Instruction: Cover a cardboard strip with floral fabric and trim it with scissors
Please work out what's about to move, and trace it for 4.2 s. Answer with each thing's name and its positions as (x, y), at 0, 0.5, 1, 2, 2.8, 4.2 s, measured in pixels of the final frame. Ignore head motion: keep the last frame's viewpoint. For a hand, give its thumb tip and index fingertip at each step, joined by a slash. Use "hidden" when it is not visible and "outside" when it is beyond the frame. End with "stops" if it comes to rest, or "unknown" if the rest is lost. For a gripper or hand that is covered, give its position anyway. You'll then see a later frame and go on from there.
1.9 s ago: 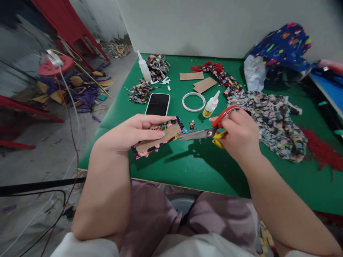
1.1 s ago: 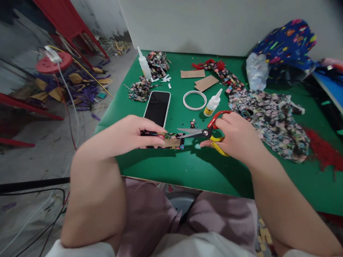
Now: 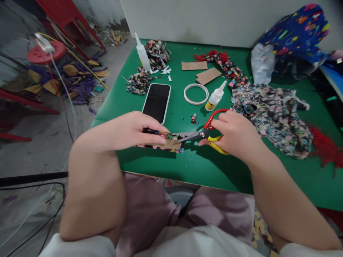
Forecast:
fabric-covered cardboard strip: (162, 143) (162, 143) (162, 136) (190, 140) (203, 125) (204, 127)
scissors with red and yellow handles: (203, 134) (203, 133) (213, 123) (230, 124) (211, 115) (208, 122)
left hand: (166, 141)/(164, 145) (166, 142)/(163, 146) (165, 138)/(169, 138) (200, 132)/(209, 140) (214, 127)/(201, 90) (213, 131)/(203, 95)
right hand: (201, 139)/(212, 130) (202, 136)/(215, 132) (201, 138)/(213, 123) (207, 123)/(208, 120) (214, 126)/(214, 117) (215, 125)/(213, 126)

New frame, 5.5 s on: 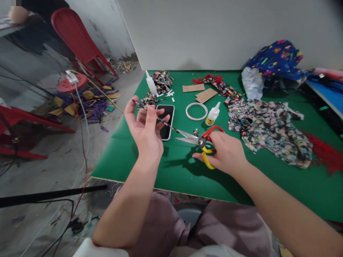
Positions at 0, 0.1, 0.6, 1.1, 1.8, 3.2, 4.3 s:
left hand: (152, 109)/(137, 98) (149, 108)/(130, 98) (158, 111)/(136, 99) (163, 111)/(141, 99) (160, 111)/(132, 95) (160, 112)/(138, 99) (161, 113)/(140, 101)

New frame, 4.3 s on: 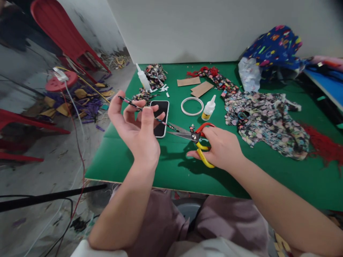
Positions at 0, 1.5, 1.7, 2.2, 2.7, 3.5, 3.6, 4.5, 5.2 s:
fabric-covered cardboard strip: (148, 114) (150, 114) (150, 114) (149, 114) (154, 120) (156, 146) (154, 145) (127, 144) (131, 141)
scissors with red and yellow handles: (195, 137) (195, 137) (195, 137) (203, 135) (200, 134) (251, 147) (252, 146) (255, 150) (255, 150)
left hand: (150, 108)/(125, 96) (152, 108)/(127, 93) (151, 107)/(128, 93) (147, 107)/(127, 94) (140, 104)/(149, 93) (168, 135)/(169, 137) (166, 131)/(167, 130) (131, 126)/(136, 119) (136, 127)/(141, 119)
right hand: (187, 155)/(202, 138) (189, 150)/(204, 142) (189, 151)/(204, 142) (193, 145)/(206, 142) (191, 143)/(205, 144) (255, 153)/(259, 145) (255, 152)/(260, 144) (172, 150)/(166, 143) (173, 164)/(166, 153)

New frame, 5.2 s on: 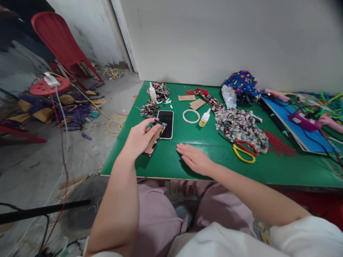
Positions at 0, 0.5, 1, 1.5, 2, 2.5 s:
fabric-covered cardboard strip: (154, 138) (141, 135) (128, 135) (135, 136) stops
left hand: (161, 126)/(160, 122) (144, 120)/(143, 114) (128, 119)/(128, 113) (134, 120)/(133, 114) (133, 120)/(133, 115) (136, 122)/(135, 116)
right hand: (182, 157)/(175, 150) (184, 157)/(184, 145) (137, 151)/(140, 137) (135, 145)/(138, 128) (138, 143)/(145, 127) (141, 120)/(147, 110)

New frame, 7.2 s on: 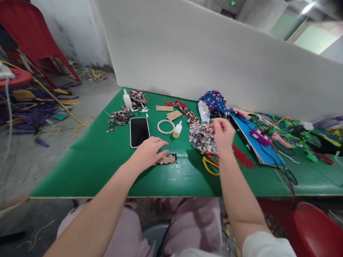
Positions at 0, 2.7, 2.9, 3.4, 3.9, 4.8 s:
fabric-covered cardboard strip: (165, 159) (169, 156) (171, 156) (168, 157) (173, 156) (172, 156)
glue bottle with yellow label: (177, 130) (177, 130) (177, 131) (187, 125) (196, 126) (191, 134)
left hand: (167, 151)/(167, 146) (185, 185)/(191, 183) (172, 153)/(173, 156) (167, 161)/(167, 151) (170, 160)/(169, 153) (165, 160)/(166, 152)

